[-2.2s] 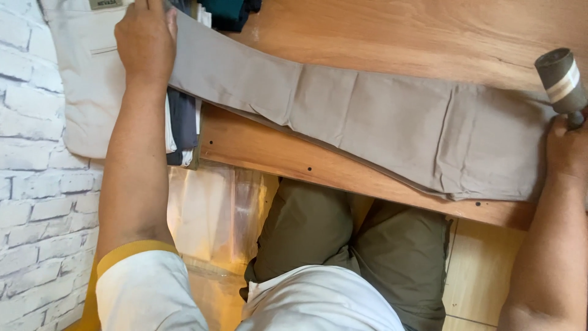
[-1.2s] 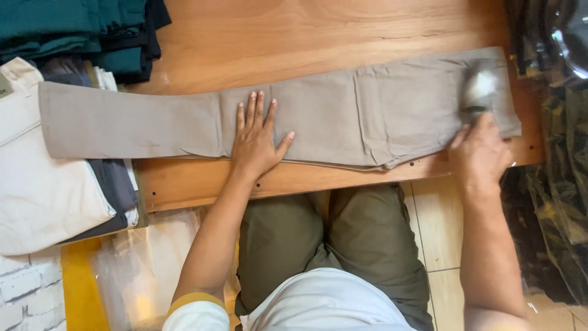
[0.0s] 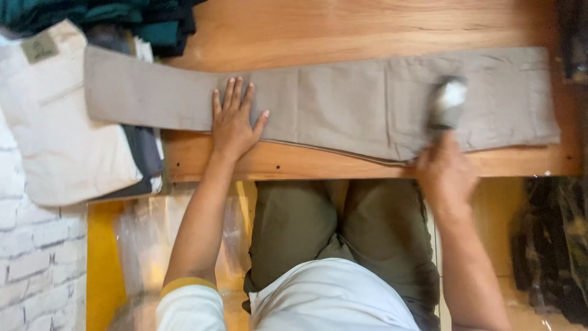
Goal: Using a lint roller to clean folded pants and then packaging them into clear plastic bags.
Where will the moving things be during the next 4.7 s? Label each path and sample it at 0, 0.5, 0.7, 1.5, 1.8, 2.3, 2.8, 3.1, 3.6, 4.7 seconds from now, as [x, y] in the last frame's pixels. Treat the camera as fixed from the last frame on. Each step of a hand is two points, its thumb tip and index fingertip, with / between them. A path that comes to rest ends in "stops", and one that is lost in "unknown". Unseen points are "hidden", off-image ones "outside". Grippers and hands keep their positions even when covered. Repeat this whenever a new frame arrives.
taupe pants: [335, 109] [335, 109] [335, 109] [335, 109] [335, 109] [335, 109] [335, 109] [335, 109] [344, 110] [405, 109]
lint roller: [447, 104] [255, 122] [341, 90] [298, 82] [229, 104] [420, 100] [445, 115] [490, 105] [458, 63] [456, 64]
left hand: [269, 114]/[253, 87] [218, 102]/[215, 83] [194, 103]/[197, 84] [184, 105]/[194, 85] [184, 103]/[194, 86] [201, 101]/[204, 87] [189, 107]/[190, 99] [178, 147]/[160, 145] [151, 110]/[158, 111] [309, 124]/[290, 90]
right hand: [424, 150]/[434, 146] [277, 166]/[280, 153] [333, 138]/[342, 125] [293, 127]/[299, 110] [259, 146]/[253, 126] [395, 144]/[408, 137] [434, 160]/[443, 152] [467, 151]/[479, 146] [443, 112]/[453, 105] [440, 111]/[452, 103]

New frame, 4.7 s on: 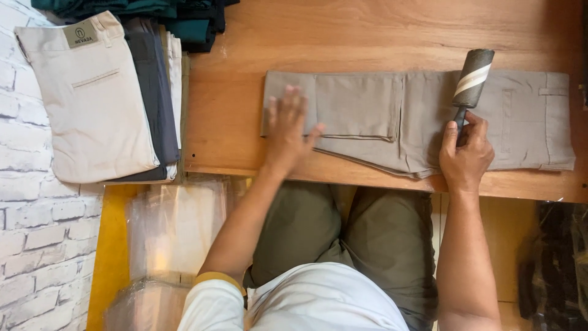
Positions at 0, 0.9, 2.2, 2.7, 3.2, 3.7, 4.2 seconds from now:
taupe pants: [418, 120] [422, 119] [422, 119] [422, 119] [422, 119] [418, 120] [367, 120]
lint roller: [473, 79] [403, 83] [319, 109] [544, 92] [535, 90] [293, 133] [519, 118]
left hand: [322, 125]/[307, 91] [276, 117]/[275, 94] [271, 115]/[268, 93] [272, 112]/[265, 94] [269, 109]/[262, 114] [264, 114]/[262, 114] [220, 113]/[219, 115]
right hand: [454, 124]/[466, 117] [386, 131]/[395, 120] [338, 146]/[342, 139] [507, 134]/[522, 125] [506, 136]/[524, 126] [319, 169]/[321, 155] [486, 153]/[499, 144]

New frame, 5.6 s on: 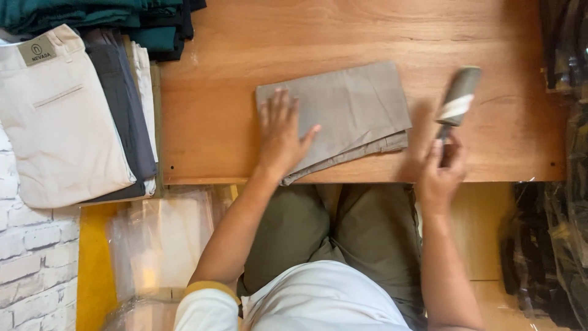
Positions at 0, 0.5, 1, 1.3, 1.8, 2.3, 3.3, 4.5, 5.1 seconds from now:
taupe pants: [338, 115] [329, 117] [329, 117] [329, 117] [329, 117] [336, 119] [325, 102] stops
lint roller: [458, 97] [367, 91] [293, 123] [390, 91] [416, 93] [472, 77] [464, 75] [327, 79] [316, 57]
left hand: [320, 126]/[298, 99] [270, 126]/[268, 104] [259, 121]/[258, 101] [261, 119]/[260, 101] [282, 108]/[270, 89] [314, 97]/[299, 84] [303, 134]/[284, 106] [269, 126]/[250, 98] [257, 129]/[239, 97]
right hand: [434, 141]/[445, 131] [371, 138]/[375, 128] [317, 160]/[318, 151] [380, 139]/[388, 126] [411, 139]/[412, 127] [457, 123]/[464, 113] [450, 120]/[455, 111] [336, 121]/[339, 112] [319, 100]/[323, 88]

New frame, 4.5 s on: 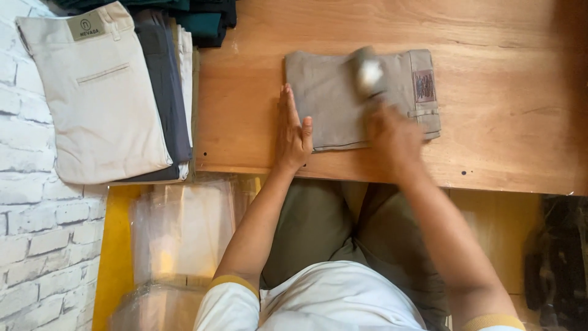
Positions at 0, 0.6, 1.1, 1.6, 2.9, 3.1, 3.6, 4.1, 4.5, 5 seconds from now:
lint roller: [368, 75] [361, 52] [391, 97] [407, 103] [300, 117] [336, 52] [400, 60] [473, 74] [482, 74] [500, 78]
left hand: [308, 118]/[290, 89] [298, 120]/[281, 87] [300, 119]/[290, 91] [296, 116]/[298, 97] [272, 118]/[273, 92] [275, 117]/[273, 92] [300, 115]/[291, 95] [329, 128]/[320, 114] [377, 143]/[374, 123] [370, 111]/[367, 110]
right hand: [374, 119]/[377, 110] [358, 96]/[364, 84] [390, 143]/[396, 136] [401, 152]/[406, 139] [341, 125]/[334, 121] [355, 88]/[348, 75] [393, 109]/[401, 95] [461, 124]/[470, 109] [471, 122]/[480, 107] [480, 128]/[490, 114]

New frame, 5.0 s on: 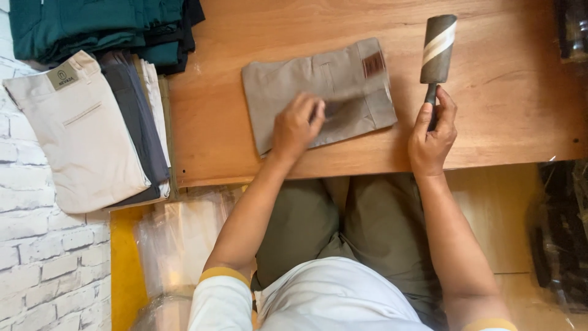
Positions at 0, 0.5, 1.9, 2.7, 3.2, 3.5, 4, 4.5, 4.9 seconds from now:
taupe pants: [322, 94] [330, 83] [320, 99] [334, 84] [332, 100] [332, 95] [329, 107] [324, 118] [321, 121]
lint roller: [438, 51] [290, 138] [398, 25] [500, 11] [420, 14] [410, 14] [295, 154] [328, 115] [332, 104]
left hand: [322, 105]/[320, 104] [278, 60]/[278, 64] [261, 82]/[247, 83] [244, 132]/[254, 120] [309, 99]/[311, 85] [338, 103]/[342, 99] [317, 122]/[310, 125] [279, 135]/[278, 128] [275, 136]/[277, 130]
right hand: [430, 104]/[436, 88] [326, 165]/[319, 148] [381, 85]/[399, 86] [435, 79]/[450, 73] [394, 74]/[408, 59] [401, 65]/[405, 61] [327, 170]/[336, 157] [353, 155]/[357, 142] [355, 144]/[360, 133]

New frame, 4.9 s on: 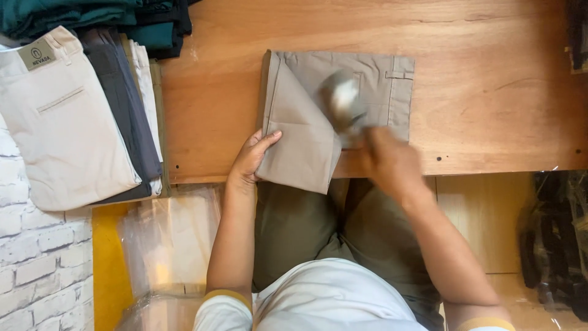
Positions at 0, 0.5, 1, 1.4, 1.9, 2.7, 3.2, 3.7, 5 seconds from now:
taupe pants: [326, 120] [332, 113] [337, 108] [335, 111] [337, 115] [332, 119] [334, 119] [333, 119] [336, 101]
lint roller: [343, 103] [432, 17] [407, 11] [440, 37] [313, 147] [344, 57] [374, 107] [454, 71] [498, 43]
left hand: [281, 134]/[282, 127] [283, 130]/[287, 124] [305, 118]/[307, 111] [305, 123]/[305, 115] [302, 125]/[296, 122] [302, 131]/[299, 131] [301, 131]/[299, 127] [299, 121]/[299, 117] [300, 100]/[293, 87]
right hand: [364, 146]/[370, 135] [416, 72]/[432, 65] [407, 65]/[420, 65] [389, 91]/[410, 101] [345, 172]/[357, 160] [362, 95]/[371, 89] [424, 113]/[418, 101] [468, 123]/[468, 112] [485, 104]/[497, 76]

